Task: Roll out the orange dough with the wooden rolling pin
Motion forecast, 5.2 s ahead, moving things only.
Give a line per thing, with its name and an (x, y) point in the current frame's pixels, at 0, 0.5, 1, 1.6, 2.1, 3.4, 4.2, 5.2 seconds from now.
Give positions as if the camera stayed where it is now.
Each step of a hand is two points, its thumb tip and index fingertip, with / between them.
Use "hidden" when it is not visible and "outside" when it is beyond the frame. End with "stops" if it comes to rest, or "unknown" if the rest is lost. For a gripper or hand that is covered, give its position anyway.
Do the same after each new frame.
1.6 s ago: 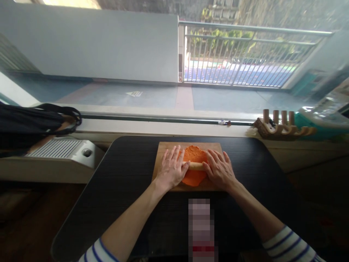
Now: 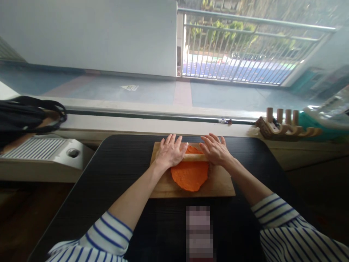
wooden rolling pin: (194, 157) (193, 156) (194, 158) (193, 152) (194, 161) (194, 159) (192, 153) (191, 150)
left hand: (187, 145)/(180, 137) (186, 142)/(181, 135) (186, 147)/(181, 138) (185, 136)/(180, 132) (187, 152)/(182, 143) (186, 150)/(181, 142) (183, 139)/(180, 135) (179, 134)/(177, 136)
right hand: (202, 145)/(200, 138) (202, 141)/(200, 136) (202, 145)/(201, 139) (200, 133)/(200, 130) (202, 151)/(202, 143) (201, 148)/(201, 140) (199, 137)/(198, 133) (196, 132)/(198, 127)

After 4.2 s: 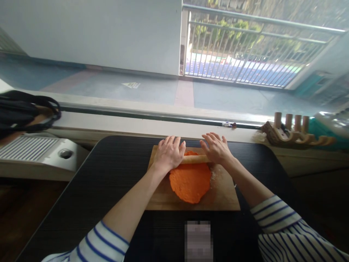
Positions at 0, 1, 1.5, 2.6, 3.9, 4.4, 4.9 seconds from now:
wooden rolling pin: (194, 159) (192, 155) (192, 154) (193, 182) (180, 170) (190, 181) (187, 181)
left hand: (185, 143)/(181, 138) (180, 137)/(178, 140) (181, 136)/(178, 139) (179, 192)/(180, 183) (170, 166)/(165, 154) (179, 196)/(176, 183) (180, 191)/(173, 169)
right hand: (202, 141)/(201, 137) (199, 135)/(200, 130) (198, 133)/(199, 131) (208, 183)/(203, 172) (187, 153)/(187, 144) (204, 182)/(202, 168) (200, 182)/(198, 164)

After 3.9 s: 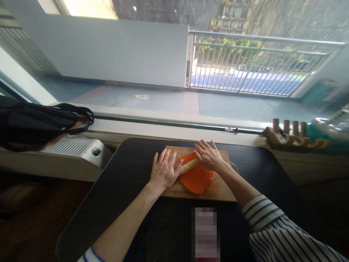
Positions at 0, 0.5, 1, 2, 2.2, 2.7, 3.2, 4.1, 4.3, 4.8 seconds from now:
wooden rolling pin: (189, 166) (197, 175) (195, 175) (196, 170) (195, 174) (195, 168) (196, 161) (196, 162) (196, 160) (196, 157)
left hand: (181, 162)/(176, 153) (188, 185)/(185, 176) (189, 182)/(183, 165) (188, 166)/(182, 154) (187, 173)/(181, 159) (188, 162)/(181, 150) (188, 149)/(182, 143) (187, 150)/(183, 144) (187, 147)/(183, 142) (187, 142)/(183, 141)
right hand: (195, 152)/(194, 145) (209, 177)/(207, 165) (206, 176)/(204, 162) (205, 168)/(207, 152) (205, 176)/(206, 158) (203, 163)/(205, 151) (204, 150)/(204, 143) (205, 151)/(204, 144) (205, 147)/(203, 142) (204, 142)/(204, 138)

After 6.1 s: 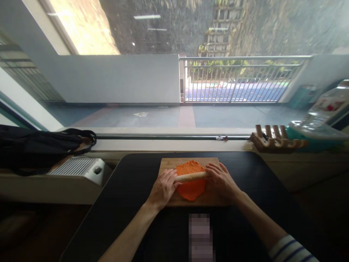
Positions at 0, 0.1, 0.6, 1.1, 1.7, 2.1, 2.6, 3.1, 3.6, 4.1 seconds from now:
wooden rolling pin: (192, 176) (193, 177) (193, 173) (192, 169) (192, 170) (191, 167) (192, 167) (193, 170) (192, 165) (192, 165)
left hand: (181, 183)/(180, 175) (184, 185)/(183, 176) (185, 173)/(179, 163) (183, 164)/(177, 157) (183, 165)/(177, 157) (181, 158)/(176, 153) (180, 161)/(178, 156) (186, 172)/(179, 162) (184, 160)/(178, 154) (184, 159)/(179, 154)
right hand: (207, 178)/(204, 170) (209, 178)/(206, 171) (202, 165)/(202, 159) (201, 157)/(199, 154) (202, 159)/(201, 153) (201, 154)/(199, 150) (202, 157)/(199, 153) (204, 160)/(201, 156) (200, 153)/(199, 155) (200, 153)/(198, 152)

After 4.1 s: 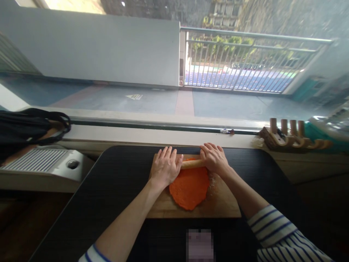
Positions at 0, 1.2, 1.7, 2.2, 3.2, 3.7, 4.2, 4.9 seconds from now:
wooden rolling pin: (192, 164) (191, 162) (192, 174) (190, 187) (179, 180) (179, 185) (180, 178) (180, 179)
left hand: (182, 158)/(176, 150) (181, 153)/(177, 148) (184, 177)/(178, 162) (175, 196)/(178, 186) (170, 176)/(165, 164) (169, 185)/(163, 168) (170, 170)/(164, 158) (169, 170)/(165, 160)
right hand: (202, 151)/(199, 149) (200, 148)/(198, 146) (203, 169)/(202, 158) (204, 188)/(200, 179) (189, 173)/(189, 161) (190, 180)/(191, 164) (190, 170)/(191, 159) (191, 172)/(190, 161)

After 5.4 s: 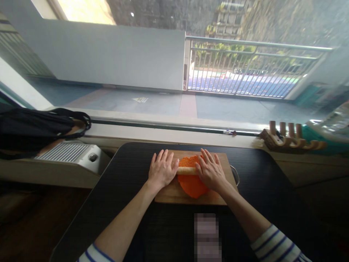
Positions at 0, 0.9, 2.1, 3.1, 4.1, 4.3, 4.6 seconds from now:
wooden rolling pin: (187, 170) (189, 162) (187, 177) (196, 187) (197, 188) (199, 195) (198, 190)
left hand: (177, 161)/(173, 153) (182, 146)/(177, 141) (177, 179)/(178, 171) (185, 190)/(187, 179) (188, 196)/(187, 180) (186, 207)/(188, 189) (187, 197)/(187, 182)
right hand: (197, 164)/(197, 156) (199, 153)/(199, 146) (198, 181)/(196, 173) (209, 191)/(205, 179) (211, 190)/(205, 179) (214, 202)/(208, 189) (212, 192)/(206, 181)

